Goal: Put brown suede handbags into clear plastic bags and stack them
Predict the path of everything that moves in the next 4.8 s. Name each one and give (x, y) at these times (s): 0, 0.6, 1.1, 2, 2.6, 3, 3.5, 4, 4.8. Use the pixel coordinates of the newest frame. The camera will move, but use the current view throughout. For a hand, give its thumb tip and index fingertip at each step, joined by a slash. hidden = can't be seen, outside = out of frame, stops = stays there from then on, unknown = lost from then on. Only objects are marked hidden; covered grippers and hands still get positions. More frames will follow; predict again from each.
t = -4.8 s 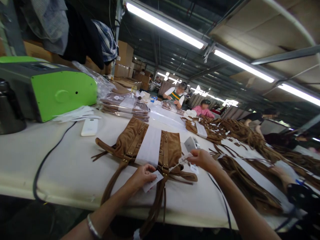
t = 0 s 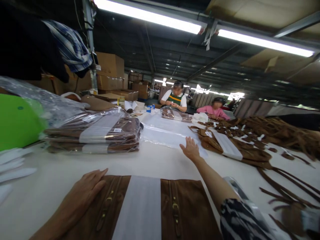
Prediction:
clear plastic bag: (167, 133) (168, 136) (172, 137) hidden hidden hidden hidden (203, 166) hidden
right hand: (182, 144)/(187, 138) (182, 146)/(181, 148) (188, 136)/(189, 138) unknown

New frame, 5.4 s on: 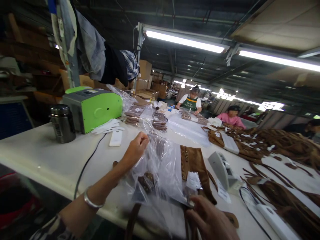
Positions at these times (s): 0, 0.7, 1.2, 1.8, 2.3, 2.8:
clear plastic bag: (158, 170) (155, 174) (170, 175) (202, 101) (184, 123) (177, 130)
left hand: (150, 140)/(147, 143) (117, 167)/(120, 167) (121, 194)/(123, 189) (158, 66)/(164, 70) (155, 109)/(156, 112) (153, 131)/(151, 134)
right hand: (189, 209)/(191, 203) (183, 179)/(179, 180) (218, 189)/(217, 192) (282, 111)/(258, 116) (215, 136)/(216, 137) (196, 147)/(198, 150)

